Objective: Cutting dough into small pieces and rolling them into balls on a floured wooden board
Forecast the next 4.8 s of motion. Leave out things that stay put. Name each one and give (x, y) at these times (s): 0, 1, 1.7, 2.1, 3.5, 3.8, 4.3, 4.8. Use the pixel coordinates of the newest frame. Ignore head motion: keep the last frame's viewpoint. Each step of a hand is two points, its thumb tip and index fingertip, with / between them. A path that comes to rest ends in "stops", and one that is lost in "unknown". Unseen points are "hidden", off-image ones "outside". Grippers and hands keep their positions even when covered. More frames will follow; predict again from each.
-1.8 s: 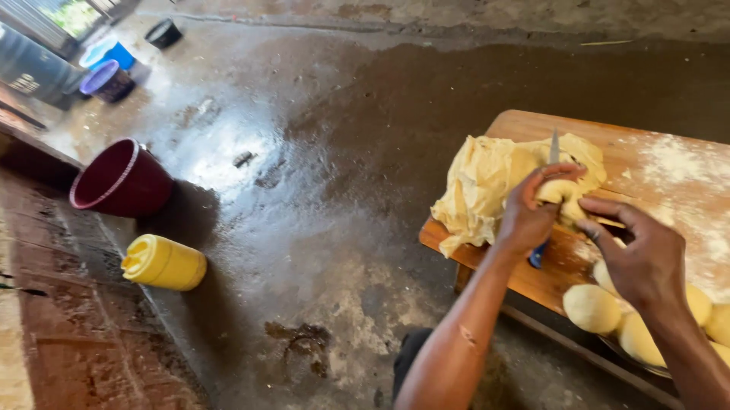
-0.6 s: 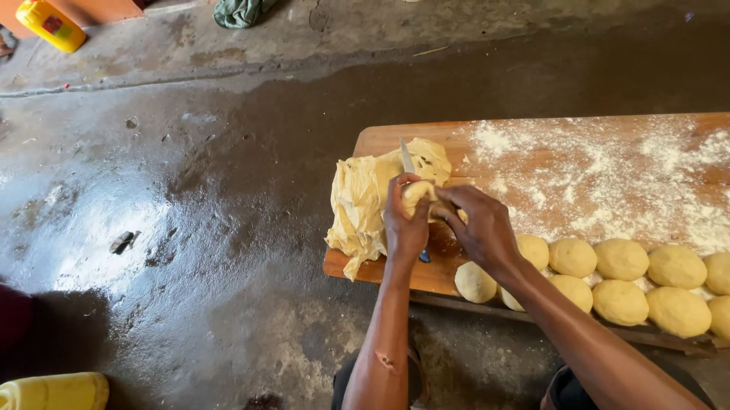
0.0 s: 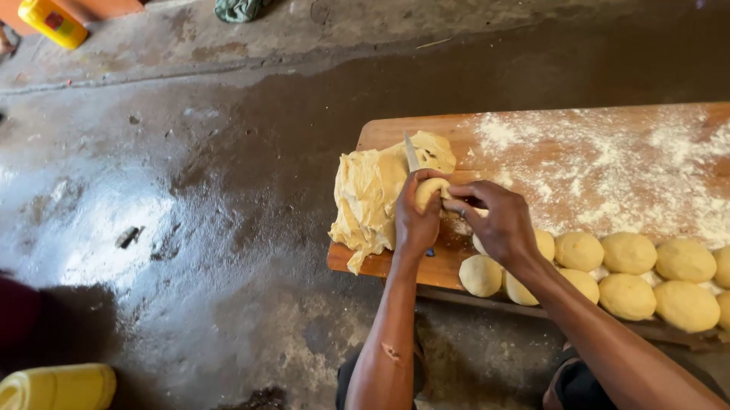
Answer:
dough ball: (432, 191) (380, 184) (414, 192) (421, 195) (443, 193) (448, 194) (449, 192) (459, 189)
left hand: (441, 195)/(442, 176) (390, 184)/(376, 168) (417, 199)/(423, 177) (423, 206)/(424, 174) (453, 190)/(440, 178) (450, 196)/(449, 174) (450, 190)/(452, 171) (459, 192)/(454, 165)
right hand: (450, 202)/(448, 189) (437, 247)/(415, 249) (438, 184)/(429, 179) (426, 209)/(435, 190) (456, 196)/(458, 180) (456, 206)/(465, 184) (456, 207)/(466, 189) (464, 201)/(472, 183)

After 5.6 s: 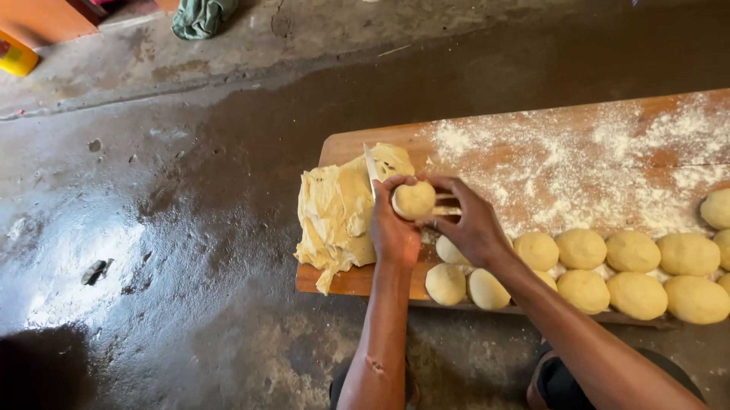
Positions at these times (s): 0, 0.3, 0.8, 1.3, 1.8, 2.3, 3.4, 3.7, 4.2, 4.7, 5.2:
blue-handled knife: (374, 180) (374, 180) (374, 180) (374, 180) (374, 180) (374, 180) (338, 236) (353, 264) (310, 251) (359, 205) (376, 197)
dough ball: (414, 199) (439, 201) (502, 182) (661, 213) (667, 207) stops
dough ball: hidden hidden hidden hidden hidden hidden (325, 244) (314, 258) (302, 261) (329, 229) (410, 202)
left hand: (368, 183)/(401, 179) (407, 182)/(434, 170) (468, 199)/(455, 175) (650, 210)/(646, 193) (638, 214)/(621, 183) (369, 256)/(370, 246) (328, 241)/(310, 234) (316, 276)/(296, 240) (315, 258)/(292, 250) (343, 234)/(325, 218) (417, 201)/(411, 176)
right hand: (424, 220)/(431, 184) (440, 217)/(448, 186) (511, 182)/(516, 152) (522, 187)/(522, 174) (528, 173)/(521, 162) (389, 230)/(393, 219) (356, 267)/(367, 254) (378, 299)/(388, 287) (326, 269)/(339, 270) (360, 243)/(367, 197) (408, 205)/(422, 177)

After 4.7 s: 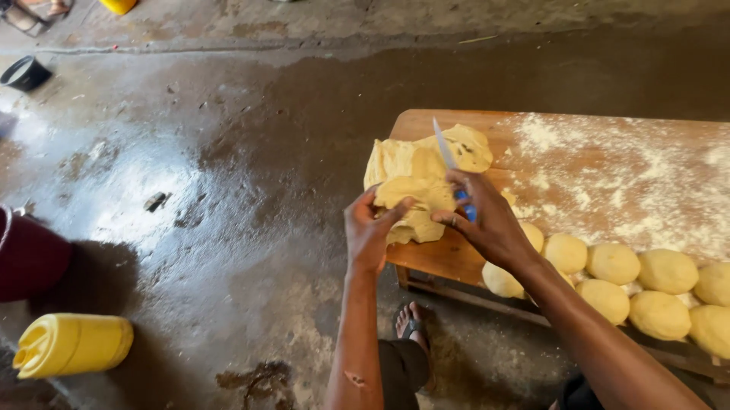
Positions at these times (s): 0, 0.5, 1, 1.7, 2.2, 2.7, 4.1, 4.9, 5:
dough ball: (405, 195) (488, 188) (450, 188) (463, 182) (457, 184) (469, 188) (469, 188) (476, 193) (475, 195)
left hand: (419, 203)/(401, 184) (497, 188)/(497, 162) (453, 195)/(458, 149) (468, 184)/(467, 145) (456, 187)/(460, 157) (472, 193)/(459, 178) (479, 186)/(475, 175) (490, 195)/(476, 173) (497, 196)/(475, 179)
right hand: (432, 216)/(446, 173) (484, 191)/(504, 167) (453, 215)/(461, 188) (466, 199)/(477, 176) (468, 200)/(478, 175) (479, 198)/(481, 176) (478, 205)/(485, 184) (491, 202)/(491, 178) (491, 202)/(494, 181)

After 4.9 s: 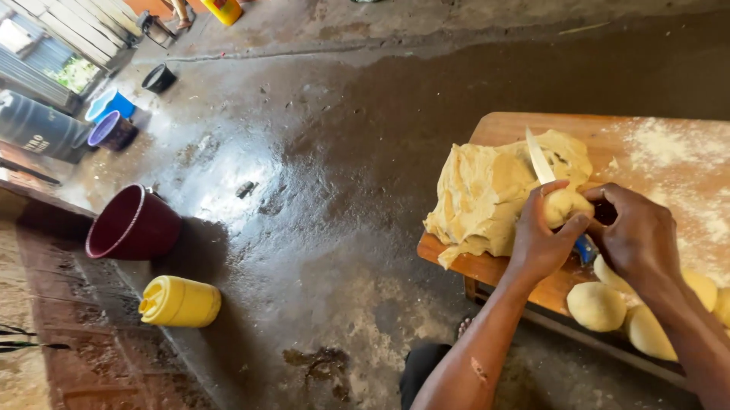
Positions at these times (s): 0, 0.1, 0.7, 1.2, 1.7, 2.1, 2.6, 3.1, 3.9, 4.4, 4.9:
dough ball: (566, 208) (565, 210) (494, 179) (495, 178) (522, 209) (552, 204) (565, 203) (492, 187) (539, 203) (565, 198) (566, 196)
left hand: (584, 213)/(569, 186) (593, 215)/(567, 193) (513, 183)/(497, 163) (499, 169)/(490, 157) (537, 210)/(544, 203) (566, 200)/(557, 182) (584, 210)/(578, 183) (511, 185)/(501, 168) (544, 202)/(559, 188) (578, 200)/(580, 179) (560, 202)/(570, 163)
right hand: (584, 221)/(588, 193) (585, 220)/(590, 197) (558, 239)/(546, 217) (509, 243)/(513, 232) (548, 218)/(552, 208) (568, 211)/(577, 194) (580, 209)/(589, 194) (530, 225)/(531, 227) (568, 205)/(563, 193) (576, 207)/(589, 196) (569, 211)/(582, 188)

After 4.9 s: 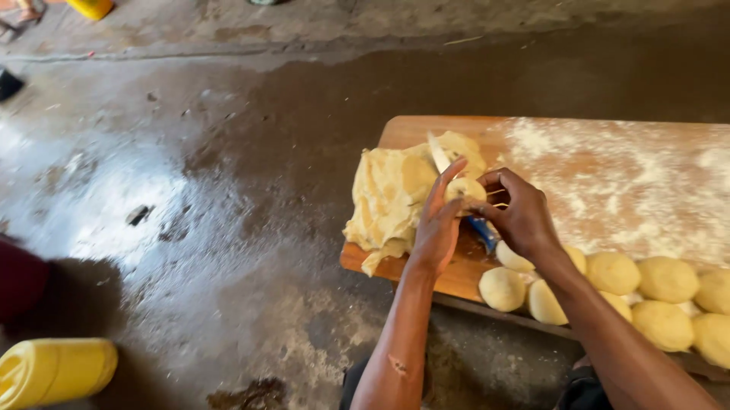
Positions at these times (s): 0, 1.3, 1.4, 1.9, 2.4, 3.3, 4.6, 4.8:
blue-handled knife: (460, 191) (460, 191) (460, 191) (460, 191) (460, 191) (460, 191) (415, 242) (429, 258)
dough ball: (465, 192) (492, 189) (501, 192) (578, 195) (695, 243) (714, 248) stops
dough ball: hidden hidden hidden hidden hidden hidden (385, 208) (388, 223)
left hand: (462, 200)/(465, 163) (465, 171)/(482, 164) (474, 171)/(495, 165) (573, 197)/(563, 175) (657, 229)/(656, 222) (529, 218)/(530, 204) (383, 217)/(374, 201) (378, 231)/(386, 198)
right hand: (470, 205)/(478, 184) (495, 210)/(515, 174) (493, 212)/(516, 171) (582, 217)/(602, 178) (626, 216)/(628, 197) (532, 205)/(537, 202) (415, 266)/(431, 264) (435, 287)/(450, 288)

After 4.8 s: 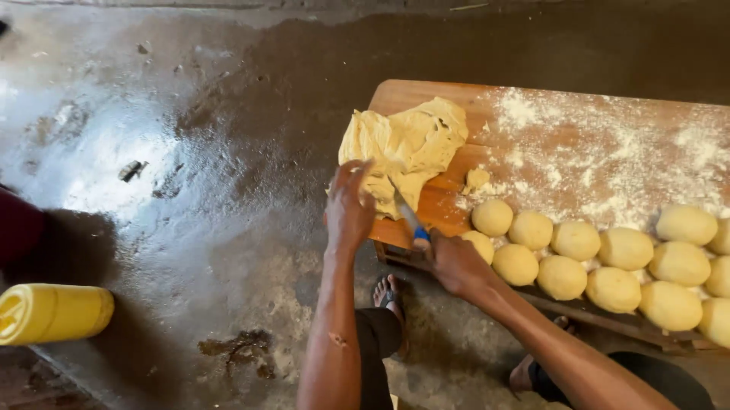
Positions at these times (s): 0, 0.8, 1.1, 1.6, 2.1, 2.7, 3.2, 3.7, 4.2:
blue-handled knife: (411, 221) (358, 224) (404, 166) (443, 153) stops
dough ball: (374, 186) (337, 170) (336, 163) (424, 175) (427, 168) (422, 168) (432, 170) (443, 168) (442, 169)
left hand: (363, 193)/(373, 161) (345, 183)/(329, 160) (339, 170)/(329, 153) (425, 195)/(428, 140) (424, 177)/(434, 127) (437, 169)/(431, 143) (439, 171)/(428, 153) (454, 170)/(443, 154) (454, 175)/(446, 151)
right hand: (414, 249)/(429, 252) (377, 263)/(385, 258) (399, 206)/(418, 190) (434, 184)/(441, 162) (437, 183)/(447, 171) (431, 184)/(432, 166) (438, 173)/(448, 153) (448, 175)/(458, 156) (447, 172)/(461, 151)

